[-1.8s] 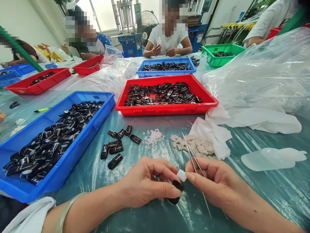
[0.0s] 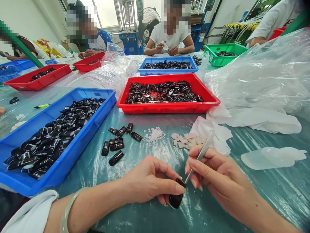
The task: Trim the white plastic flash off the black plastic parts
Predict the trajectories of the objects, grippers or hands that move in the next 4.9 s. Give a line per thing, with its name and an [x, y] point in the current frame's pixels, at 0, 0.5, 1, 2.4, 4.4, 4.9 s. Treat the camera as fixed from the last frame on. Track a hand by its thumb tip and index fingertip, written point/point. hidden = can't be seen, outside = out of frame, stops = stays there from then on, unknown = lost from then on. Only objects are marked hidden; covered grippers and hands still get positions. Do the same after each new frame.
metal tweezers: [199, 159] [198, 160] [196, 160] [208, 162] [178, 158] [178, 158]
black plastic key shell: [177, 194] [177, 195] [177, 195] [180, 193] [172, 184] [172, 183]
left hand: [192, 188]/[184, 188] [192, 190]/[185, 189] [192, 190]/[187, 191] [189, 208]/[192, 195] [183, 194]/[188, 192] [186, 193]/[188, 194]
right hand: [188, 157]/[189, 156] [186, 159]/[186, 159] [185, 161]/[185, 161] [197, 156]/[197, 159] unknown

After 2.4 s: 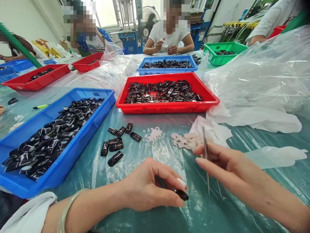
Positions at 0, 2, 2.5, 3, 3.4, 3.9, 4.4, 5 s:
metal tweezers: [207, 162] [178, 159] stops
translucent squeeze bottle: [275, 157] [275, 157] [275, 157] [275, 157] [234, 160] [197, 171] [195, 174] [200, 176]
black plastic key shell: [180, 194] [171, 184] [171, 184] [174, 185] [172, 185] [175, 188] stops
left hand: [189, 209]/[191, 195] [182, 195]/[187, 192] [185, 194]/[187, 194] [182, 198]/[185, 192] [185, 201]/[185, 192] [184, 204]/[182, 191] [184, 205]/[185, 197] [184, 204]/[186, 194]

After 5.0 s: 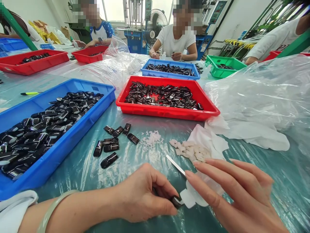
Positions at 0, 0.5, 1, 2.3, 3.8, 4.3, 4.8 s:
translucent squeeze bottle: [201, 190] [200, 193] [198, 192] [204, 198] [205, 199] [206, 202] [207, 205]
black plastic key shell: [173, 201] [173, 201] [174, 204] [175, 206] stops
left hand: [182, 218]/[183, 206] [182, 220]/[182, 210] [183, 221]/[184, 214] [185, 226]/[184, 215] [184, 226]/[185, 216] [186, 227]/[185, 215] [182, 223]/[184, 214]
right hand: [215, 203]/[188, 178] [208, 192]/[186, 180] [208, 197]/[184, 180] [207, 192]/[189, 184] [206, 188]/[189, 185] unknown

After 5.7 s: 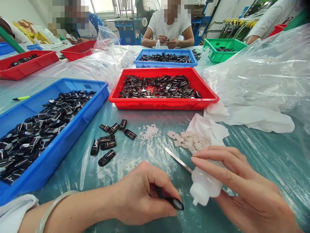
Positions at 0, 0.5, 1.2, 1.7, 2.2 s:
translucent squeeze bottle: [206, 181] [202, 183] [220, 161] [277, 157] [273, 157]
black plastic key shell: [172, 201] [175, 209] [174, 201] [168, 193] [167, 192]
left hand: [181, 217]/[185, 208] [182, 224]/[181, 209] [182, 220]/[182, 198] [178, 214]/[183, 202] [177, 213]/[180, 203]
right hand: [210, 171]/[193, 164] [212, 170]/[188, 170] [212, 157]/[205, 143] [247, 151]/[247, 148] [231, 176]/[224, 175]

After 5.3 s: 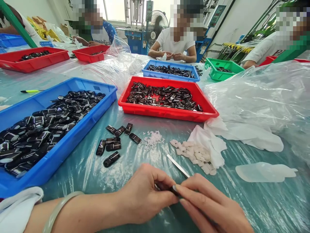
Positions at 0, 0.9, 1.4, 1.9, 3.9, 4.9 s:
black plastic key shell: [170, 190] [172, 193] [173, 196] [172, 197] hidden hidden
black plastic key shell: [111, 159] [111, 159] [111, 159] [111, 159] [111, 159] [160, 179]
small off-white plastic insert: hidden hidden [179, 196] [180, 198] [149, 175] hidden
left hand: [180, 197]/[183, 202] [178, 199]/[178, 189] [177, 207]/[185, 211] [176, 208]/[182, 217] [58, 121]/[61, 110] [170, 175]/[167, 169]
right hand: [189, 202]/[174, 191] [169, 144]/[168, 148] [179, 189]/[188, 203] [176, 193]/[180, 198] unknown

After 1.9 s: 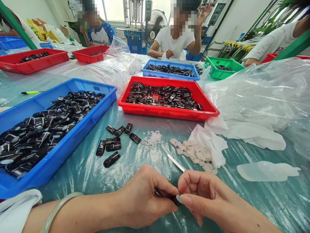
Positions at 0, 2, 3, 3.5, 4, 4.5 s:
black plastic key shell: [111, 159] [111, 159] [160, 179] [171, 188] [172, 185] [176, 191]
small off-white plastic insert: [180, 199] [149, 175] hidden hidden hidden hidden
left hand: [176, 209]/[183, 218] [58, 122]/[60, 111] [169, 175]/[167, 170] [183, 174]/[179, 176] [186, 183]/[179, 194] [193, 202]/[182, 197]

